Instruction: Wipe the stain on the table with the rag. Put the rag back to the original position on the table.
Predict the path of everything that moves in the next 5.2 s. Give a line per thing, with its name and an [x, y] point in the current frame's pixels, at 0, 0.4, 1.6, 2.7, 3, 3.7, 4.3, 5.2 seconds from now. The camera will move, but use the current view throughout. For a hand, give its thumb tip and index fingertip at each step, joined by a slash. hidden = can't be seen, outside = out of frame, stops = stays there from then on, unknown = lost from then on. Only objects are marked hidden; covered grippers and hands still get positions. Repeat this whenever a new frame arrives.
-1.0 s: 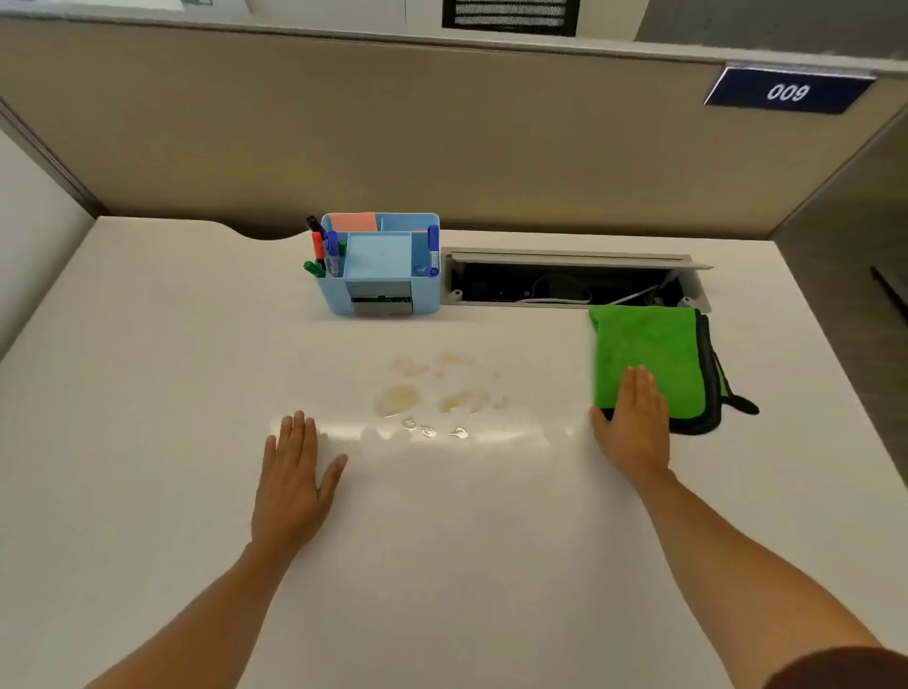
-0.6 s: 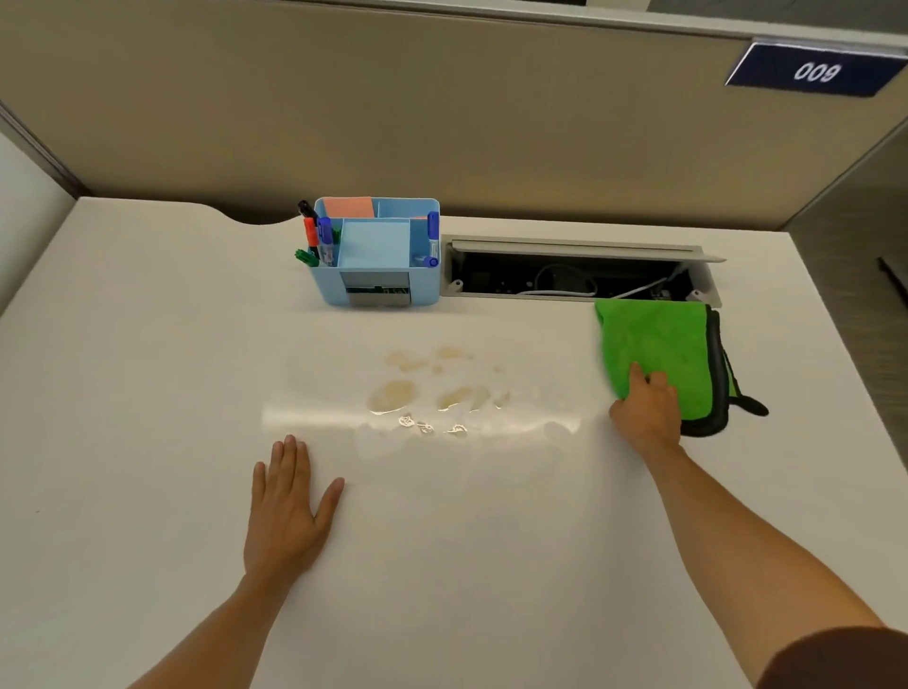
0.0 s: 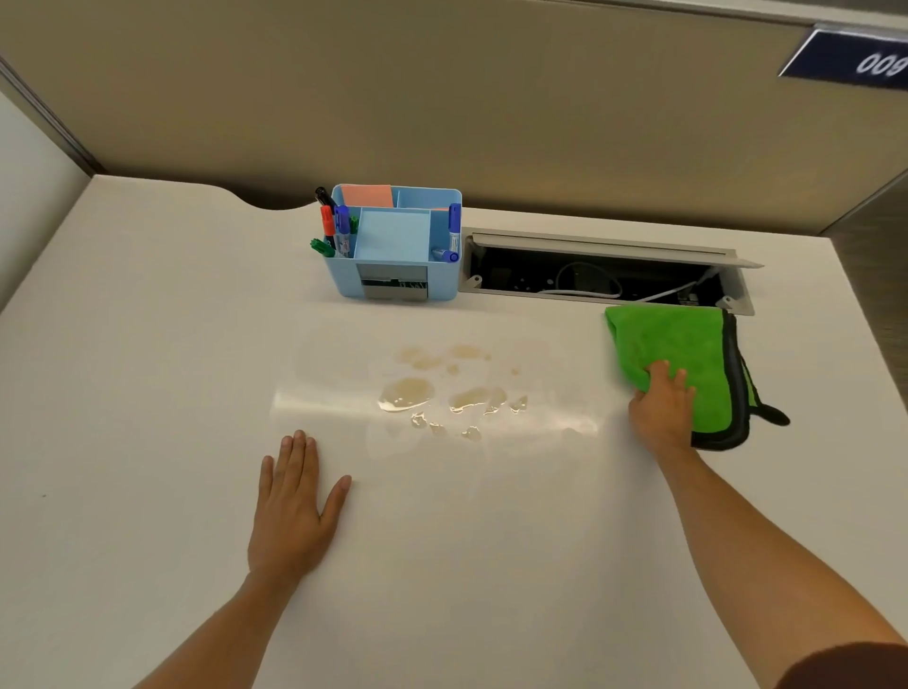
green rag with black trim: [681, 372] [557, 360] [480, 331] [534, 359] [516, 383] [426, 400] [659, 423] [459, 347]
right hand: [651, 400]/[654, 379] [539, 412]/[543, 364] [481, 384]/[456, 347] [562, 423]/[564, 375] [525, 456]/[521, 403] [418, 458]/[392, 423] [614, 435]/[614, 399] [433, 385]/[413, 352]

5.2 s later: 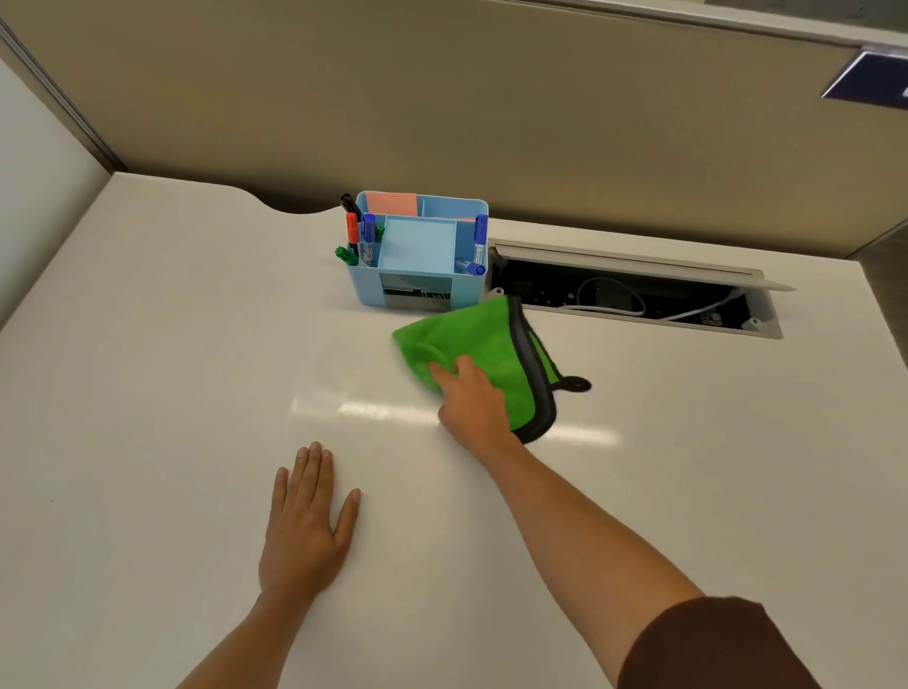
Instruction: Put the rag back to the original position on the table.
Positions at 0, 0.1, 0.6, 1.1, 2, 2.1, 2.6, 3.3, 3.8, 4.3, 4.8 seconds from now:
green rag with black trim: [482, 362] [506, 356] [408, 390] [503, 406] [533, 499] [563, 499] [664, 509] [597, 434] [622, 416] [605, 422] [627, 415]
left hand: [353, 495]/[321, 452] [353, 495]/[321, 451] [353, 495]/[322, 452] [351, 495]/[320, 451] [353, 499]/[319, 453] [354, 498]/[324, 455] [432, 525]/[404, 470] [436, 522]/[409, 471] [438, 521]/[408, 471] [439, 517]/[411, 475] [443, 516]/[416, 473]
right hand: [453, 399]/[433, 365] [471, 382]/[458, 346] [373, 440]/[356, 402] [473, 443]/[454, 405] [509, 557]/[482, 506] [534, 549]/[508, 499] [620, 527]/[606, 481] [567, 472]/[543, 433] [576, 441]/[569, 403] [641, 429]/[694, 422] [673, 402]/[673, 395]

